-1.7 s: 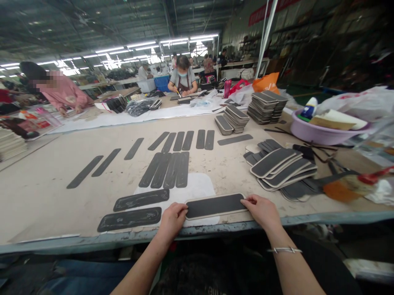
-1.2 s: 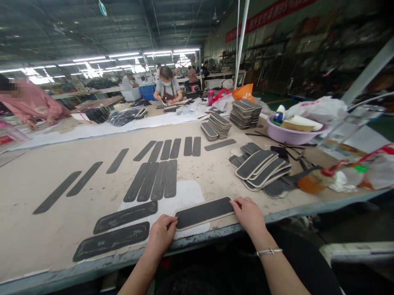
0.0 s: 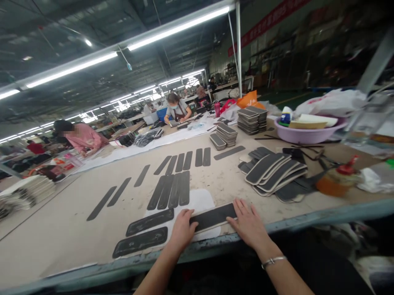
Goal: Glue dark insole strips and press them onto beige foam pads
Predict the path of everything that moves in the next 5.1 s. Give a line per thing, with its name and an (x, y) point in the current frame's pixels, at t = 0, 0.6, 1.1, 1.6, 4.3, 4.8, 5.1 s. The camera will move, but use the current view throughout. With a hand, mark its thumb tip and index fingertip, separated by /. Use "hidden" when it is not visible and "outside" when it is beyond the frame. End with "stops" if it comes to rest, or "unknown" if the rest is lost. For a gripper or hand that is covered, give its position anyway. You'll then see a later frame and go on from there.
beige foam pad with dark insole strip: (214, 216) (218, 215) (223, 222) (231, 224) (283, 181) stops
beige foam pad: hidden hidden hidden hidden hidden (242, 158) (228, 164)
left hand: (194, 224)/(194, 213) (201, 225)/(200, 224) (209, 225)/(212, 232) (215, 227)/(214, 234) unknown
right hand: (228, 218)/(234, 202) (239, 207)/(245, 194) (249, 200)/(246, 205) (258, 199)/(253, 203) unknown

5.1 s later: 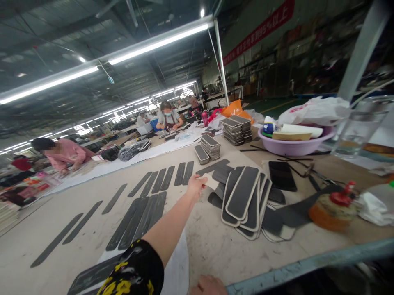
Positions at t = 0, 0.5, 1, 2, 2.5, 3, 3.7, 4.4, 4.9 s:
beige foam pad: (211, 181) (215, 172) (189, 209) (172, 272) stops
dark insole strip: (212, 166) (212, 166) (212, 166) (212, 166) (214, 167) (201, 177) (160, 285) (163, 272) (168, 270)
left hand: (209, 175)/(204, 175) (211, 170)/(211, 166) (168, 211)/(164, 201) (197, 183)/(194, 181) (203, 180)/(201, 176) (186, 183)/(185, 182) (111, 294)/outside (136, 280)/(136, 288) (141, 279)/(138, 288)

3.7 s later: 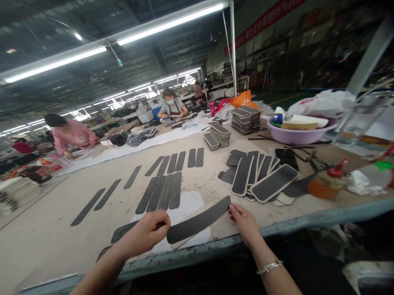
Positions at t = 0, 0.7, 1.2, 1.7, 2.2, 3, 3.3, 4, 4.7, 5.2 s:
beige foam pad: (194, 229) (194, 229) (194, 229) (194, 229) (198, 222) (196, 222) stops
left hand: (165, 227)/(165, 233) (169, 230)/(169, 235) (172, 230)/(170, 236) (173, 230)/(171, 237) (172, 229)/(170, 233) (170, 234)/(170, 230) (170, 233)/(170, 230) (170, 246)/(175, 239) (171, 245)/(176, 242) unknown
right hand: (231, 205)/(228, 204) (223, 206)/(223, 206) stops

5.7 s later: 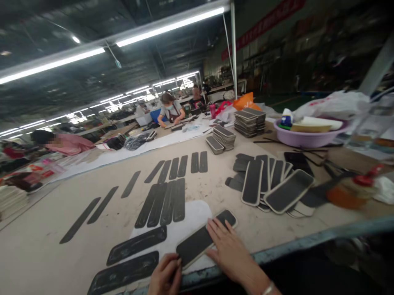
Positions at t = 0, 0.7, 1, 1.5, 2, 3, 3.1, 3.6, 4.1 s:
beige foam pad: (204, 240) (201, 239) (201, 243) (202, 230) (209, 227) (218, 226) (218, 226) (213, 237) (199, 224)
dark insole strip: (204, 238) (199, 237) (198, 240) (199, 227) (206, 223) (216, 223) (216, 224) (211, 235) (197, 223)
left hand: (182, 269)/(185, 268) (182, 252)/(178, 242) (184, 258)/(180, 251) (187, 247)/(183, 234) (192, 245)/(192, 237) (201, 250)/(203, 247) (202, 250)/(203, 247) (203, 251)/(199, 249) (194, 233)/(190, 232)
right hand: (208, 252)/(207, 227) (231, 226)/(232, 208) (233, 229)/(235, 207) (241, 221)/(238, 217) (254, 216)/(249, 218) (260, 214)/(255, 213) (261, 214)/(255, 214) (216, 274)/(213, 240) (254, 234)/(250, 221)

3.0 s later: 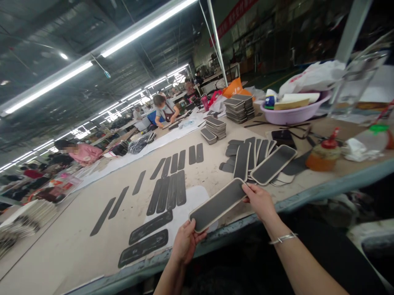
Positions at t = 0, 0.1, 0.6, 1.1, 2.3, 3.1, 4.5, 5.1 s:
beige foam pad: (218, 205) (218, 206) (215, 215) (202, 206) (264, 165) (271, 168) stops
dark insole strip: (218, 204) (218, 205) (215, 214) (202, 205) (264, 165) (271, 168) stops
beige foam pad: hidden hidden hidden hidden hidden (272, 164) (204, 218) (205, 218)
left hand: (196, 219)/(199, 218) (197, 219)/(199, 218) (200, 221)/(198, 221) (189, 207)/(187, 208) (297, 183)/(288, 179) (262, 164)/(268, 158) (146, 215)/(149, 216) (149, 217)/(150, 217)
right hand: (243, 185)/(241, 186) (244, 186)/(241, 187) (209, 234)/(207, 212) (236, 200)/(235, 192) (224, 216)/(221, 206) (232, 222)/(228, 221) (222, 221)/(219, 208) unknown

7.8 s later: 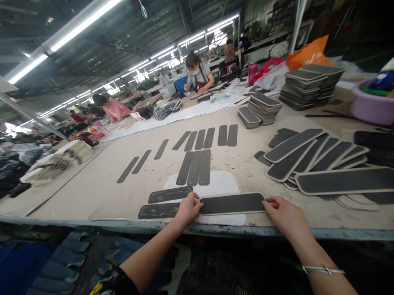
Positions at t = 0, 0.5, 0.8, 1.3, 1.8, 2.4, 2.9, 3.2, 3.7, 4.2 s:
left hand: (201, 204)/(199, 200) (200, 203)/(200, 199) (200, 203)/(201, 201) (199, 206)/(200, 202) (201, 205)/(204, 206) (202, 204)/(204, 209) (201, 204)/(203, 207) (213, 209)/(215, 199) (221, 224)/(214, 200) (211, 212)/(209, 196)
right hand: (265, 202)/(266, 203) (266, 202)/(265, 202) (266, 203)/(266, 202) (265, 203)/(266, 202) (266, 202)/(265, 202) (233, 210)/(235, 193) (247, 210)/(252, 193) (251, 212)/(255, 194) (253, 213)/(256, 194) (254, 206)/(260, 190)

